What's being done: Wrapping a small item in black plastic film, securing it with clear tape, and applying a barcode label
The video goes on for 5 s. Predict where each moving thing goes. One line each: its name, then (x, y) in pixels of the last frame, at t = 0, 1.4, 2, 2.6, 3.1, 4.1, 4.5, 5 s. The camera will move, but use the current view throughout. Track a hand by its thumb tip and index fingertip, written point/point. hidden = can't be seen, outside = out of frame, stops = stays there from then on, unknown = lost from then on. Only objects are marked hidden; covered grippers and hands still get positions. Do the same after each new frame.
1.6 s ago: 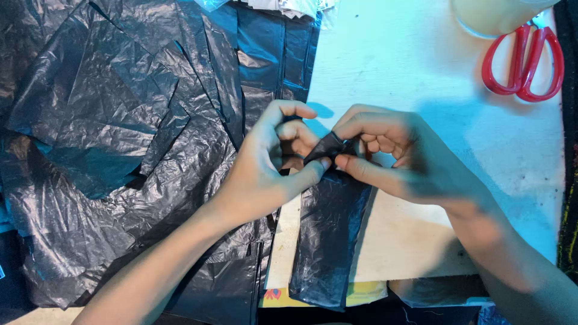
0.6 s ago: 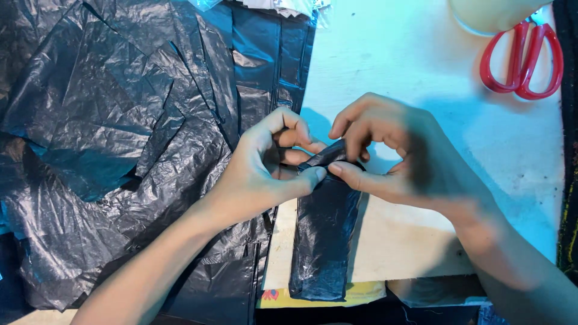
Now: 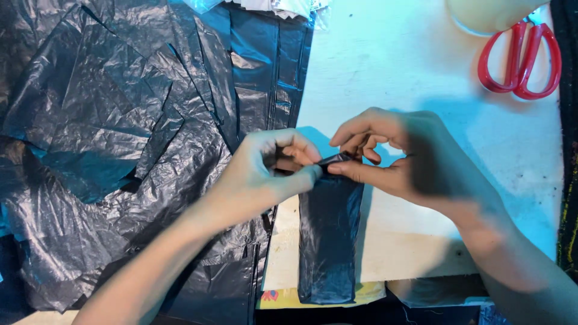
black plastic-wrapped package: (329, 229) (336, 207) (319, 187) (331, 167) (311, 192) (269, 147) (282, 147) (313, 197)
left hand: (317, 174)/(321, 167) (339, 183)/(343, 146) (314, 151)/(317, 116) (311, 154)/(311, 119) (304, 173)/(314, 118) (228, 116)/(237, 105) (239, 111)/(239, 118) (306, 166)/(286, 157)
right hand: (335, 175)/(335, 146) (342, 146)/(348, 130) (305, 210)/(320, 136) (349, 167)/(353, 79) (316, 171)/(304, 129) (322, 191)/(312, 118) (352, 141)/(335, 81) (333, 174)/(342, 108)

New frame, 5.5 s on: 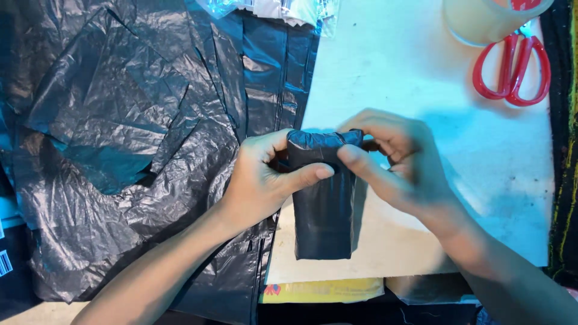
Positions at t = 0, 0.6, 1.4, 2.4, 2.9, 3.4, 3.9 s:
black plastic-wrapped package: (324, 194) (321, 194) (356, 160) stops
roll of clear tape: (492, 13) (492, 13) (492, 13) (486, 16) (299, 136) (324, 115) (315, 112)
left hand: (325, 170)/(318, 156) (313, 158)/(321, 147) (342, 178)/(340, 126) (318, 187)/(330, 131) (310, 187)/(307, 179) (322, 195)/(304, 122) (312, 159)/(315, 142)
right hand: (338, 150)/(333, 150) (326, 184)/(328, 158) (365, 107)/(372, 97) (459, 30)/(489, 13) (364, 135)/(371, 149) (353, 154)/(354, 147) (343, 170)/(352, 143)

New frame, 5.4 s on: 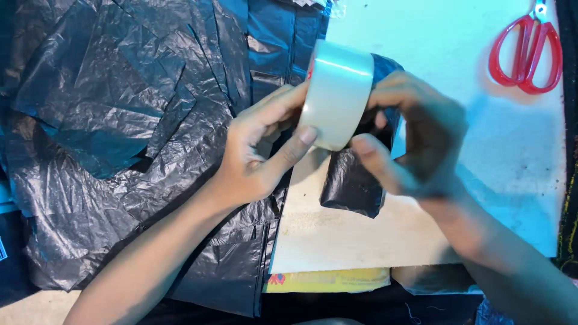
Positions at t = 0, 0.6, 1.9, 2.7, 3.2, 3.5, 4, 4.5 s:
roll of clear tape: (337, 96) (332, 97) (314, 94) stops
left hand: (309, 133)/(316, 78) (323, 153)/(337, 121) (335, 142)/(324, 100) (335, 144)/(328, 100) (337, 148)/(331, 105) (336, 146)/(330, 105) (339, 143)/(327, 97) (330, 143)/(326, 103)
right hand: (357, 138)/(361, 114) (334, 142)/(331, 111) (353, 119)/(358, 108) (348, 109)/(365, 106) (346, 134)/(356, 103) (353, 126)/(354, 116) (351, 112)/(362, 107) (354, 107)/(366, 100)

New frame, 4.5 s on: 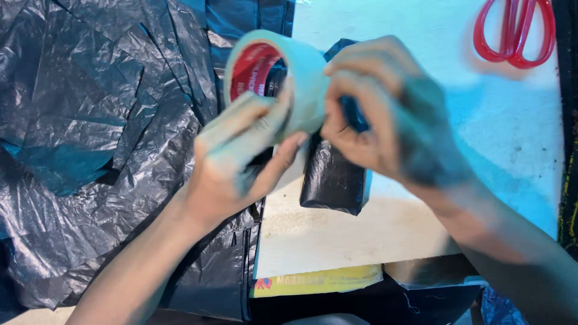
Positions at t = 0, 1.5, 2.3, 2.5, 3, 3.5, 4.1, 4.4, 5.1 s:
roll of clear tape: (275, 87) (284, 102) (286, 114) (288, 112) (284, 116) (280, 120) (280, 115) (282, 114) (279, 124)
left hand: (302, 136)/(291, 94) (287, 147)/(302, 117) (278, 159)/(302, 137) (292, 162)/(302, 129) (310, 163)/(304, 133) (316, 165)/(313, 145) (299, 155)/(298, 125) (299, 154)/(298, 125) (288, 161)/(291, 154)
right hand: (324, 95)/(335, 87) (327, 127)/(343, 107) (356, 121)/(357, 114) (352, 113)/(362, 107) (333, 162)/(334, 116) (304, 155)/(324, 147) (328, 149)/(348, 128) (330, 137)/(331, 99) (335, 140)/(335, 139)

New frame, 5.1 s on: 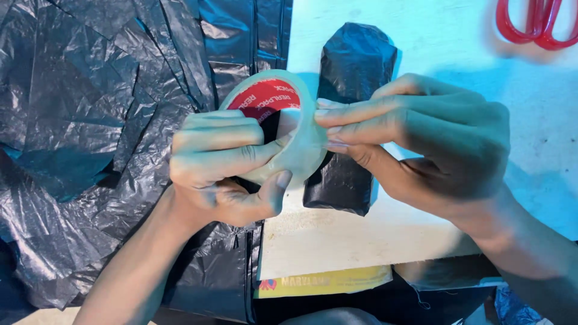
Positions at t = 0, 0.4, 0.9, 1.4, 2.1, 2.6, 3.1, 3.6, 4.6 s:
roll of clear tape: (273, 128) (272, 131) (273, 131) (272, 134) (273, 136) (265, 136) (263, 138) (265, 137) (269, 112)
left hand: (283, 168)/(287, 159) (282, 169)/(280, 166) (279, 169)/(284, 162) (283, 173)/(286, 172) (281, 178)/(294, 171) (257, 178)/(272, 165) (256, 178)/(261, 174) (246, 179)/(255, 174) (273, 153)/(271, 150)
right hand: (333, 144)/(333, 144) (343, 132)/(341, 135) (340, 126)/(341, 124) (348, 123)/(355, 124) (355, 99)/(371, 100) (350, 150)/(332, 122) (355, 113)/(350, 119) (371, 112)/(374, 120) (388, 104)/(391, 111)

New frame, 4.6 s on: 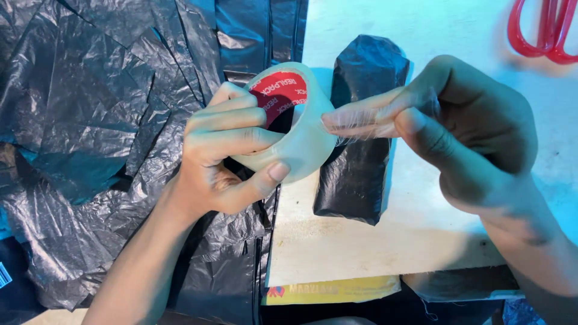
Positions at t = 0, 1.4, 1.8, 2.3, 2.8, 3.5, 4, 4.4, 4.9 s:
roll of clear tape: (284, 122) (281, 127) (283, 128) (280, 133) (282, 142) (263, 122) (235, 131) (230, 130) (230, 136)
red-handled scissors: (547, 24) (547, 24) (547, 24) (547, 24) (547, 24) (547, 24) (547, 24) (553, 8) (561, 7)
left hand: (287, 163)/(283, 159) (289, 185)/(305, 165) (297, 183)/(272, 164) (300, 205)/(286, 152) (315, 197)/(341, 194) (336, 150)/(331, 151) (218, 133)/(241, 74) (212, 112)/(228, 61) (203, 134)/(232, 76)
right hand: (402, 117)/(404, 123) (402, 117)/(397, 107) (403, 113)/(399, 104) (385, 145)/(381, 133) (382, 157)/(383, 131) (391, 193)/(368, 189) outside outside/(574, 5) outside

